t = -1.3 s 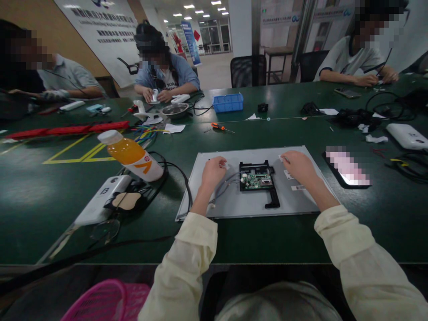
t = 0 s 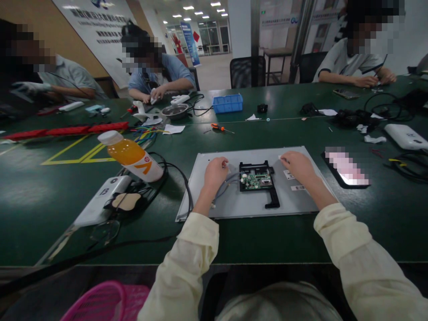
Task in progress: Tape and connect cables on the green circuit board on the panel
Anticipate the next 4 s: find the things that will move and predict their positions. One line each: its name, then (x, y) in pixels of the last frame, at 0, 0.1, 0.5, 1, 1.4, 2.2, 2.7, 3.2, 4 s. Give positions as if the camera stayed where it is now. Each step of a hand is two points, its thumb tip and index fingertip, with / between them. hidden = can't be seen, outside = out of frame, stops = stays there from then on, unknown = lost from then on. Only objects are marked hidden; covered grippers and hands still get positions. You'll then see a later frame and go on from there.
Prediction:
small white tape piece: (280, 158) (280, 158) (280, 153) (276, 157) hidden hidden hidden (260, 162) (260, 162)
left hand: (224, 167)/(229, 163) (224, 167)/(228, 163) (226, 165)/(229, 162) (249, 168)/(249, 159) (256, 176)/(253, 162) (256, 176)/(252, 164) (255, 171)/(252, 161) (225, 170)/(225, 165) (227, 165)/(230, 164)
right hand: (283, 159)/(281, 161) (283, 159)/(281, 161) (282, 154)/(279, 155) (277, 158)/(270, 156) (263, 161)/(258, 161) (262, 164)/(258, 165) (261, 165)/(257, 162) (270, 161)/(263, 159) (270, 162)/(263, 160)

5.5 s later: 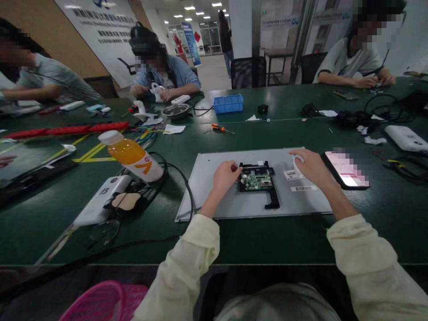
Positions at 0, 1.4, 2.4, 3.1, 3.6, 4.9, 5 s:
long white tape strip: (296, 164) (285, 172) (282, 189) (280, 191) (279, 190) (273, 191) (273, 191)
small white tape piece: (239, 166) hidden (238, 170) (238, 170) (238, 170) (233, 160) (233, 161)
left hand: (241, 168)/(238, 172) (259, 194)/(260, 167) (274, 198)/(285, 193) (270, 198)/(279, 196) (271, 198)/(279, 195) (235, 163)/(237, 157) (233, 164)/(235, 158)
right hand: (298, 159)/(288, 154) (294, 163)/(289, 160) (285, 188)/(286, 185) (280, 190)/(277, 191) (281, 190)/(276, 190) (284, 170)/(280, 172) (282, 176)/(278, 177)

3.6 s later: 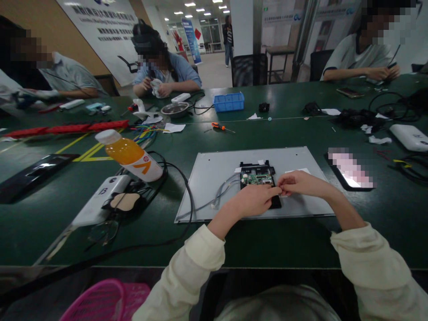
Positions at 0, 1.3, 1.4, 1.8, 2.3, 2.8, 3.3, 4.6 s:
long white tape strip: (280, 191) (274, 191) (274, 191) (273, 193) (288, 165) (286, 163) hidden hidden
small white tape piece: (238, 170) (233, 160) (233, 161) (232, 166) (237, 167) (238, 166) (227, 163) (228, 169)
small white tape piece: (261, 162) (261, 162) (261, 162) (261, 162) (261, 162) (261, 162) (262, 160) (275, 156)
left hand: (272, 199)/(281, 196) (235, 163)/(237, 157) (233, 164)/(235, 158) (235, 168)/(235, 165) (238, 169)/(237, 168) (239, 166)/(238, 168) (228, 165)/(229, 164) (255, 165)/(251, 157)
right hand: (282, 191)/(277, 191) (286, 171)/(282, 172) (283, 176)/(280, 177) (283, 190)/(278, 187) (300, 166)/(296, 162) (281, 164)/(277, 158) (264, 161)/(260, 160) (281, 159)/(277, 154)

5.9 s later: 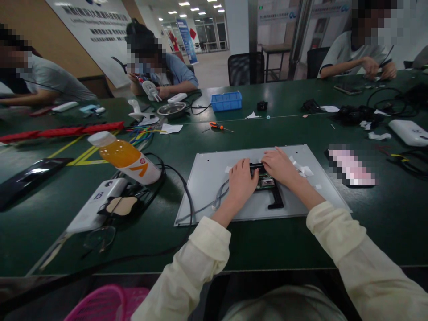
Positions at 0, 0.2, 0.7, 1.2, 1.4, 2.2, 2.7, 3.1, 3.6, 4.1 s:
small white tape piece: (228, 169) (228, 169) (227, 164) (228, 167) (228, 168) (237, 168) (237, 168) (239, 166) stops
left hand: (256, 170)/(251, 161) (257, 169)/(251, 161) (224, 163)/(230, 156) (226, 170)/(230, 168) (226, 169)/(228, 169) (236, 169)/(237, 171) (237, 170)/(235, 168) (238, 166)/(238, 171) (242, 167)/(239, 172) (243, 165)/(240, 172)

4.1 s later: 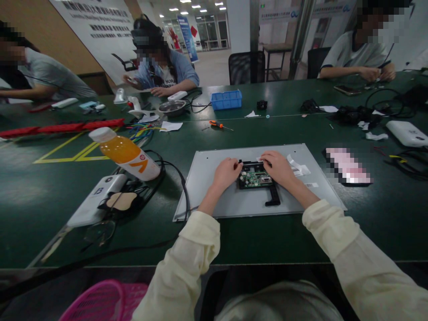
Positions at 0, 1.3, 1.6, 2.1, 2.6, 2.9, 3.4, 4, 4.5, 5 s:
long white tape strip: (292, 161) (293, 161) (293, 162) (287, 176) (274, 188) (277, 190) (278, 192) (277, 188) stops
small white tape piece: (239, 163) (228, 159) (228, 160) (237, 163) (236, 167) stops
left hand: (241, 163)/(238, 170) (232, 155)/(233, 157) (232, 155)/(233, 157) (240, 159)/(245, 159) (261, 175)/(268, 173) (271, 193)/(279, 190) (269, 195)/(278, 193) (270, 195)/(272, 197) (272, 194)/(272, 196) (275, 194)/(271, 194)
right hand: (266, 162)/(258, 162) (296, 160)/(291, 150) (295, 164)/(288, 161) (288, 165)/(284, 164) (281, 186)/(280, 183) (281, 189)/(279, 186) (281, 186)/(279, 187) (279, 190)/(279, 191) (279, 187)/(278, 192) (278, 189)/(281, 196)

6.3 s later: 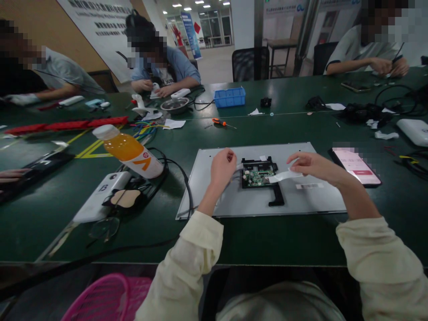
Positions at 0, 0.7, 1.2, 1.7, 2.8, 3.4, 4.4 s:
long white tape strip: (284, 176) (300, 171) (310, 168) stops
small white tape piece: (263, 158) (263, 158) (269, 153) (280, 154) (276, 157) stops
left hand: (234, 157)/(235, 158) (237, 162)/(237, 164) (228, 161)/(228, 162) (246, 156)/(244, 147) (259, 170)/(257, 156) (226, 164)/(229, 162) (237, 166)/(241, 166)
right hand: (291, 171)/(286, 166) (271, 160)/(268, 154) (269, 154)/(264, 153) (288, 154)/(279, 150) (278, 157)/(277, 159) stops

